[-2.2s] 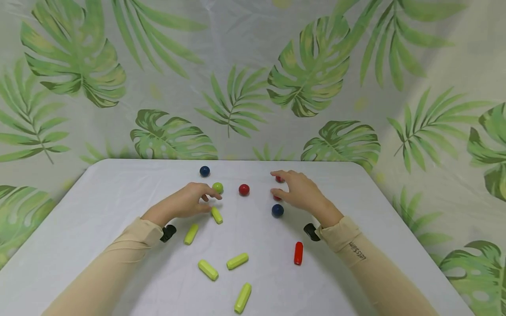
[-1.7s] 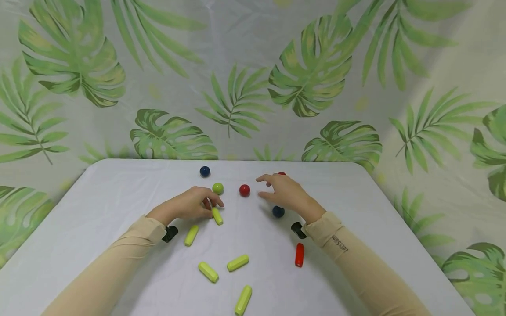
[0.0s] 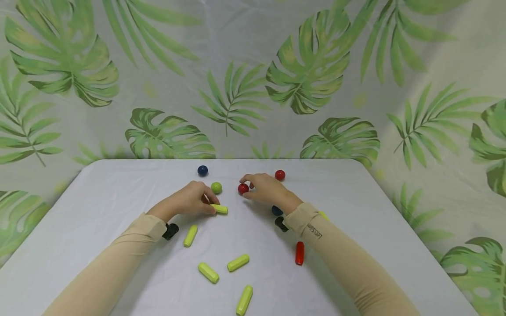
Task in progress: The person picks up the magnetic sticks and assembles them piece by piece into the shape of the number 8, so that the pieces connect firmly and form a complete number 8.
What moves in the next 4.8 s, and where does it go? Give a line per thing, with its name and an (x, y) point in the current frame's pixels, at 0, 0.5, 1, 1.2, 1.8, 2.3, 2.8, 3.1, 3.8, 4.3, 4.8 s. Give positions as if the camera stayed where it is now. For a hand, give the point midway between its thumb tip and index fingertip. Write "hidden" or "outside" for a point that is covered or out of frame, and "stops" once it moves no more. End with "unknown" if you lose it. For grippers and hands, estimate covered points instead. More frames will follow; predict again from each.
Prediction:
yellow-green magnetic stick: (219, 209) (221, 205) (221, 204) (222, 204) (229, 201) (234, 198) stops
red magnetic ball: (243, 189) (243, 188) (242, 190) (243, 191) (253, 196) (254, 197) (250, 200) stops
left hand: (221, 209) (222, 205) (222, 205) (223, 204) (231, 201) (236, 199) (236, 200) (235, 200) (236, 200) (237, 199) (227, 187)
right hand: (246, 189) (245, 189) (245, 191) (246, 192) (256, 196) (257, 197) (253, 199) stops

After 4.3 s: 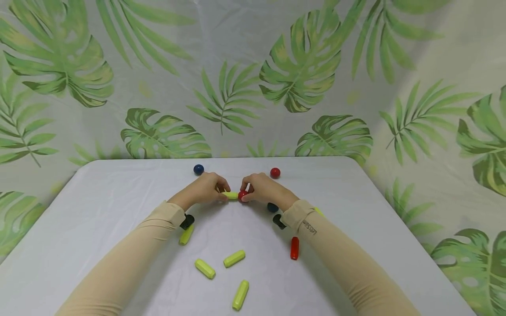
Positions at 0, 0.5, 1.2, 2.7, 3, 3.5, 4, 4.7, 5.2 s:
green magnetic ball: (212, 186) (212, 186) (212, 186) (214, 196) stops
left hand: (232, 197) (223, 185) (217, 180) (220, 197) stops
right hand: (246, 197) (245, 197) (245, 197) (245, 197) (245, 197) (245, 196) (247, 194) (241, 248) (238, 261)

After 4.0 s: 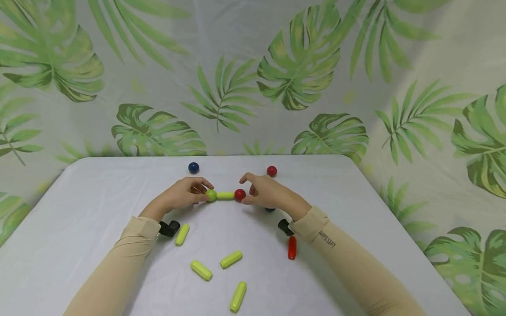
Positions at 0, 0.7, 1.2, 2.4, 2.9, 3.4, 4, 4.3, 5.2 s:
yellow-green magnetic stick: (231, 259) (231, 259) (231, 259) (219, 236) (215, 218) (213, 210) stops
right hand: (244, 193) (239, 249) (236, 262) (223, 236) (219, 220) (217, 212) (216, 209) (216, 208) (216, 213)

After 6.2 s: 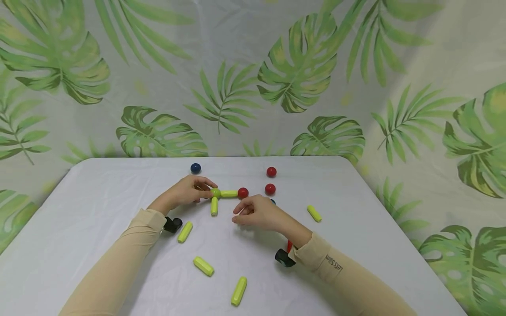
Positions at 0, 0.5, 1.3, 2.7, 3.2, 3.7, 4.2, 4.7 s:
blue magnetic ball: (272, 202) (270, 203) (268, 204) (270, 205) (267, 206) (249, 209) (231, 217) (219, 219)
right hand: (238, 217) (264, 203) (272, 205) (274, 205) (272, 205) (255, 210) (236, 217) (225, 220)

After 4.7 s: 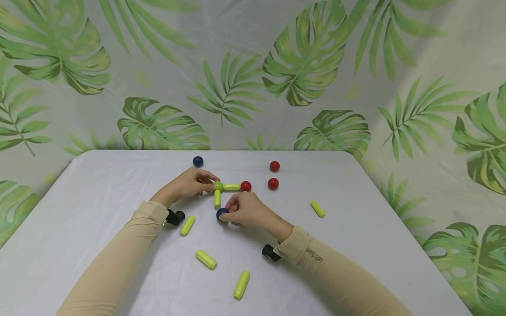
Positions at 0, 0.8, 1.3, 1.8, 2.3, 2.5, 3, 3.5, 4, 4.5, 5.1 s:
left hand: (221, 184) (221, 185) (221, 185) (222, 184) (221, 184) (220, 185) (224, 201) (224, 209) stops
right hand: (228, 215) (223, 213) (222, 213) (222, 213) (226, 212) (234, 206) (250, 181) (246, 187) (232, 223) (216, 257) (213, 259)

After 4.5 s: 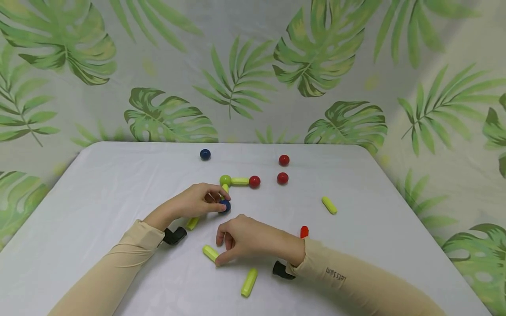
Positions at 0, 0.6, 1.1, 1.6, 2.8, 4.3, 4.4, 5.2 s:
yellow-green magnetic stick: (213, 255) (213, 254) (214, 252) (232, 235) (241, 206) stops
right hand: (223, 254) (220, 257) (224, 253) (241, 237) (249, 207) (249, 200) (248, 196) (227, 162)

